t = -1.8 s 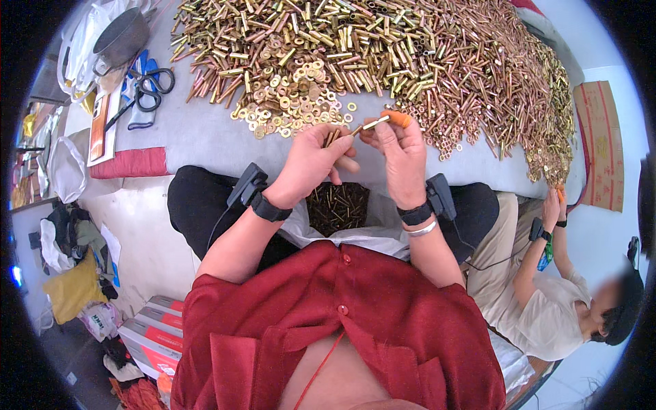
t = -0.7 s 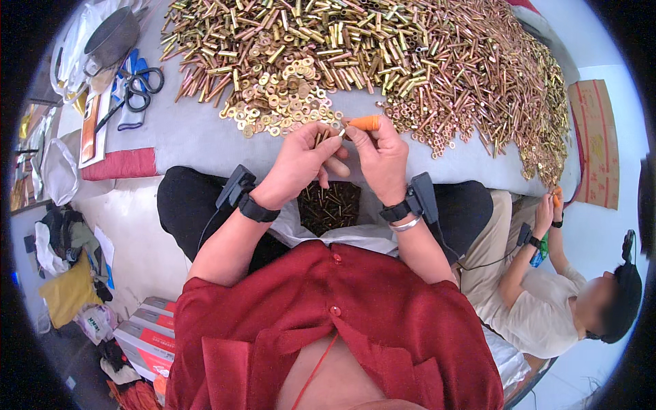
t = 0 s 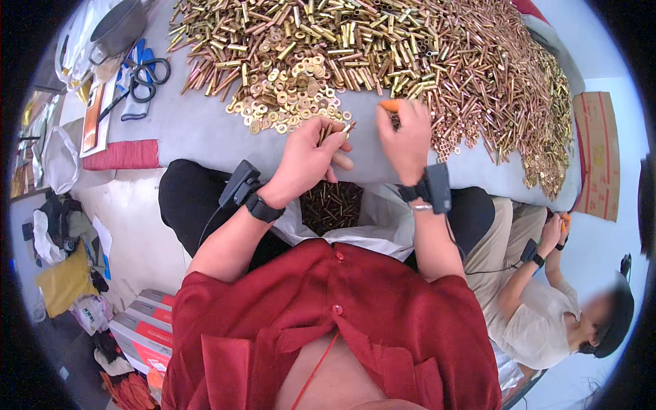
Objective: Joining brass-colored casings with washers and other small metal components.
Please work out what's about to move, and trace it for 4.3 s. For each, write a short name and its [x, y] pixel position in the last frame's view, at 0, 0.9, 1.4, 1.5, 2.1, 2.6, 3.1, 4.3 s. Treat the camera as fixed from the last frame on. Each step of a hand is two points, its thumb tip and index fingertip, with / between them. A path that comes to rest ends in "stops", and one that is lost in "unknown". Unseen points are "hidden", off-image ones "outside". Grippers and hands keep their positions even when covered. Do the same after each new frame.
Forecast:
brass casing with bolt: [347, 128] [353, 141] [358, 138] [359, 134] [358, 135] hidden hidden hidden
brass casing with bolt: hidden hidden hidden hidden hidden hidden [368, 131] [342, 130]
small bunch of copper-colored bolts: [325, 133] [335, 142] [336, 140] [333, 134] [334, 137] [330, 136] [332, 140] hidden
left hand: [342, 134]/[342, 133] [347, 144]/[346, 140] [352, 141]/[353, 137] [349, 137]/[353, 133] [347, 141]/[355, 137] [346, 137]/[353, 131] [349, 138]/[352, 134] [337, 133]/[336, 131]
right hand: [384, 109]/[388, 102] [365, 140]/[368, 134] [367, 134]/[364, 132] [390, 125]/[369, 127] [410, 128]/[391, 129] [426, 103]/[428, 98] [383, 132]/[377, 122] [354, 123]/[353, 122]

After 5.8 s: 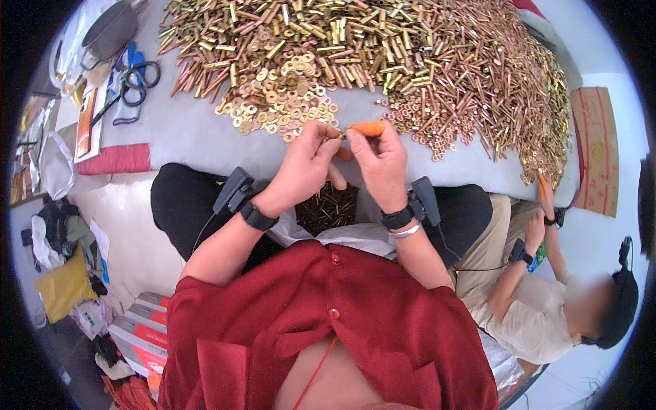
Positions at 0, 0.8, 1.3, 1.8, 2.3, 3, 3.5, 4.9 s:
brass casing with bolt: [341, 134] [343, 141] [349, 140] [350, 136] [346, 131] [349, 154] hidden hidden
left hand: [339, 141]/[338, 136] [340, 147]/[340, 142] [344, 146]/[344, 141] [342, 140]/[346, 137] [338, 134]/[344, 134] [348, 157]/[353, 156] [352, 160]/[356, 158] [344, 150]/[345, 149]
right hand: [351, 134]/[354, 134] [352, 143]/[357, 133] [354, 132]/[362, 127] [391, 124]/[356, 130] [429, 128]/[385, 123] [357, 157]/[355, 146] [365, 157]/[368, 156] [373, 140]/[375, 128]

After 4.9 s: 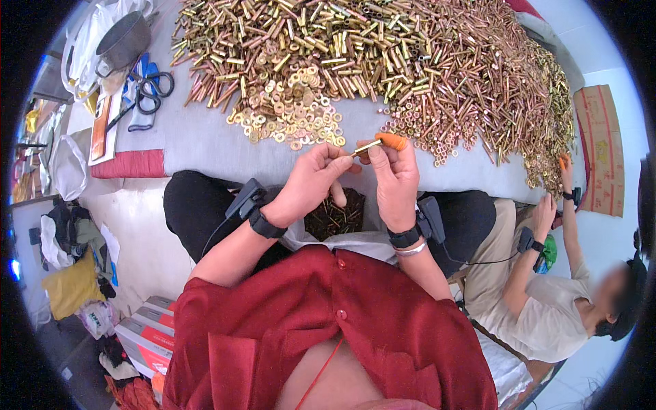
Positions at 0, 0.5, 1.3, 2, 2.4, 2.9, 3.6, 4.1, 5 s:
brass casing with bolt: [367, 148] [349, 151] [342, 143] [342, 136] [346, 148] [349, 151] [362, 146] [357, 136] [368, 152]
left hand: [348, 159]/[349, 159] [344, 158]/[347, 159] [336, 147]/[340, 150] [337, 144]/[337, 144] [341, 154]/[340, 152] [342, 157]/[342, 155] [354, 153]/[353, 151] [350, 145]/[353, 147] [361, 157]/[361, 160]
right hand: [375, 149]/[377, 138] [361, 150]/[361, 149] [352, 142]/[355, 140] [371, 117]/[379, 114] [355, 146]/[356, 137] [357, 153]/[358, 144] [366, 143]/[363, 139] [426, 137]/[392, 152] [377, 142]/[375, 141]

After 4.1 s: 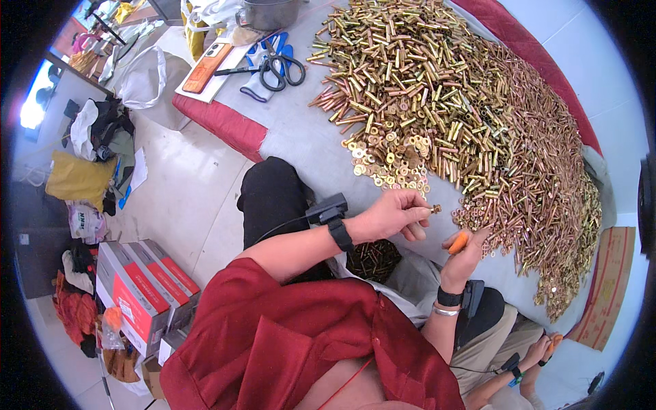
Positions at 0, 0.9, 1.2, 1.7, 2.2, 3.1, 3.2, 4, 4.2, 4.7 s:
brass casing with bolt: [435, 209] [435, 226] [428, 230] [420, 245] hidden hidden hidden hidden hidden hidden
left hand: [427, 214]/[427, 216] [429, 228]/[427, 229] [426, 232]/[424, 232] [416, 248]/[421, 236] [317, 74]/[315, 72] [362, 86]/[351, 88] [362, 88]/[351, 90] [328, 85]/[332, 93] [313, 96]/[316, 95] [317, 127]/[314, 111]
right hand: [483, 233]/[450, 233] [446, 221]/[443, 219] [438, 227]/[438, 228] [433, 239]/[430, 248] [424, 246]/[422, 245] [415, 242]/[413, 240] [414, 241]/[413, 239] [365, 170]/[371, 158] [355, 150]/[354, 138] [341, 133]/[329, 112]

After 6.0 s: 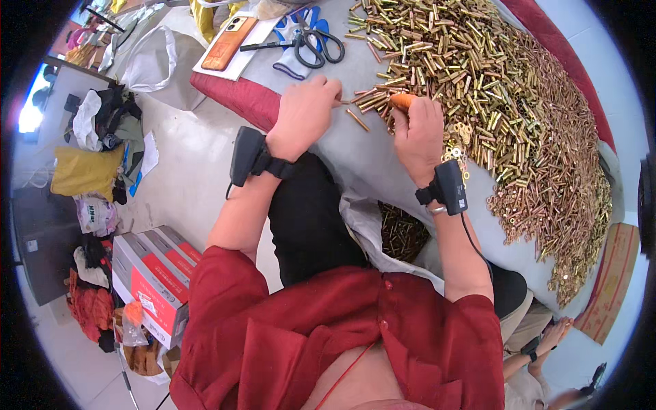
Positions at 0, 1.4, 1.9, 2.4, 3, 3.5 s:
handful of copper-colored bolts: hidden [304, 115] [318, 121] [329, 119] [322, 114] [322, 116]
left hand: [331, 108]/[331, 100] [311, 91]/[321, 100] [328, 100]/[340, 109] [329, 91]/[345, 95] [335, 93]/[340, 97] [323, 91]/[333, 94]
right hand: [394, 113]/[398, 105] [351, 101]/[350, 95] [358, 107]/[357, 101] [342, 132]/[334, 100] [377, 94]/[372, 87] [366, 95]/[366, 90]

